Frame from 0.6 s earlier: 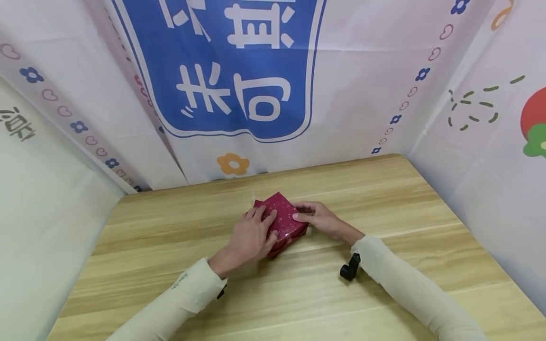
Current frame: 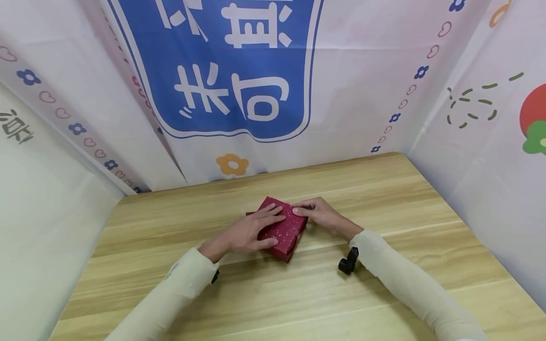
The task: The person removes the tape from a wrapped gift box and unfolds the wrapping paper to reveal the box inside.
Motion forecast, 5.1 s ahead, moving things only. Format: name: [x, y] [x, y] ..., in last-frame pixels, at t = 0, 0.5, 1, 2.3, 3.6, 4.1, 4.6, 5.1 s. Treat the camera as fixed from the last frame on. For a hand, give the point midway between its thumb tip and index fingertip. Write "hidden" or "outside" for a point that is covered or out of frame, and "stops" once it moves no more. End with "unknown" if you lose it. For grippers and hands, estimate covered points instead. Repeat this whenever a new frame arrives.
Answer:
right hand: [285, 209] [284, 207] [283, 206] [282, 219] stops

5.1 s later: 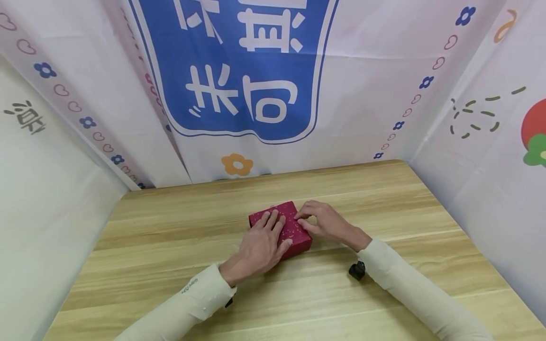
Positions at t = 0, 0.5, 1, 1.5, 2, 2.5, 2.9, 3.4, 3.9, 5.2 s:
right hand: [289, 221] [290, 219] [291, 217] [291, 217] [289, 218] [292, 217] [292, 217] [294, 216] [298, 214] [291, 219]

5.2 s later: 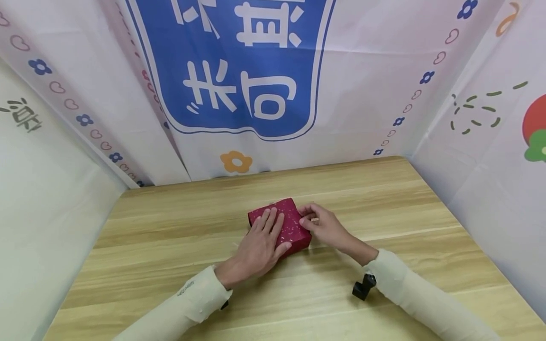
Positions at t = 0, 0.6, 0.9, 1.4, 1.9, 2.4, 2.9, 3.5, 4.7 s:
left hand: [278, 229] [261, 230] [258, 233] [257, 244] [252, 250] [248, 250] [245, 255] [253, 262] [257, 244]
right hand: [291, 216] [292, 227] [293, 233] [295, 233] [299, 229] [308, 232] [317, 241] [310, 239] [293, 226]

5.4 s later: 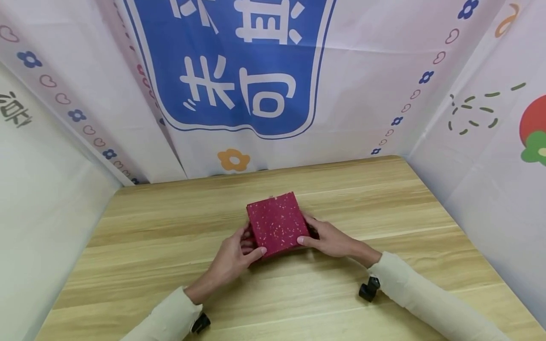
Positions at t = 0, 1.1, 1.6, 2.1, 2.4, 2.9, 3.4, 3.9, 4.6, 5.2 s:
red gold-speckled wrapping paper: [277, 224] [277, 227] [279, 228] [278, 235] [283, 261] [285, 265] [284, 259] [282, 258] [281, 251] [280, 252]
left hand: [251, 234] [246, 233] [233, 233] [233, 259] [241, 284] [246, 271] [247, 251] [249, 240] [249, 230] [246, 223]
right hand: [290, 223] [295, 206] [314, 211] [318, 238] [310, 260] [306, 251] [302, 236] [295, 224] [294, 216] [296, 215]

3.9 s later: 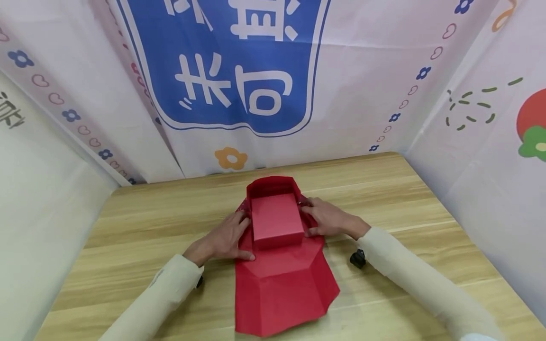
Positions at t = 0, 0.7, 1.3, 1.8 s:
left hand: [247, 239] [248, 229] [244, 222] [245, 228]

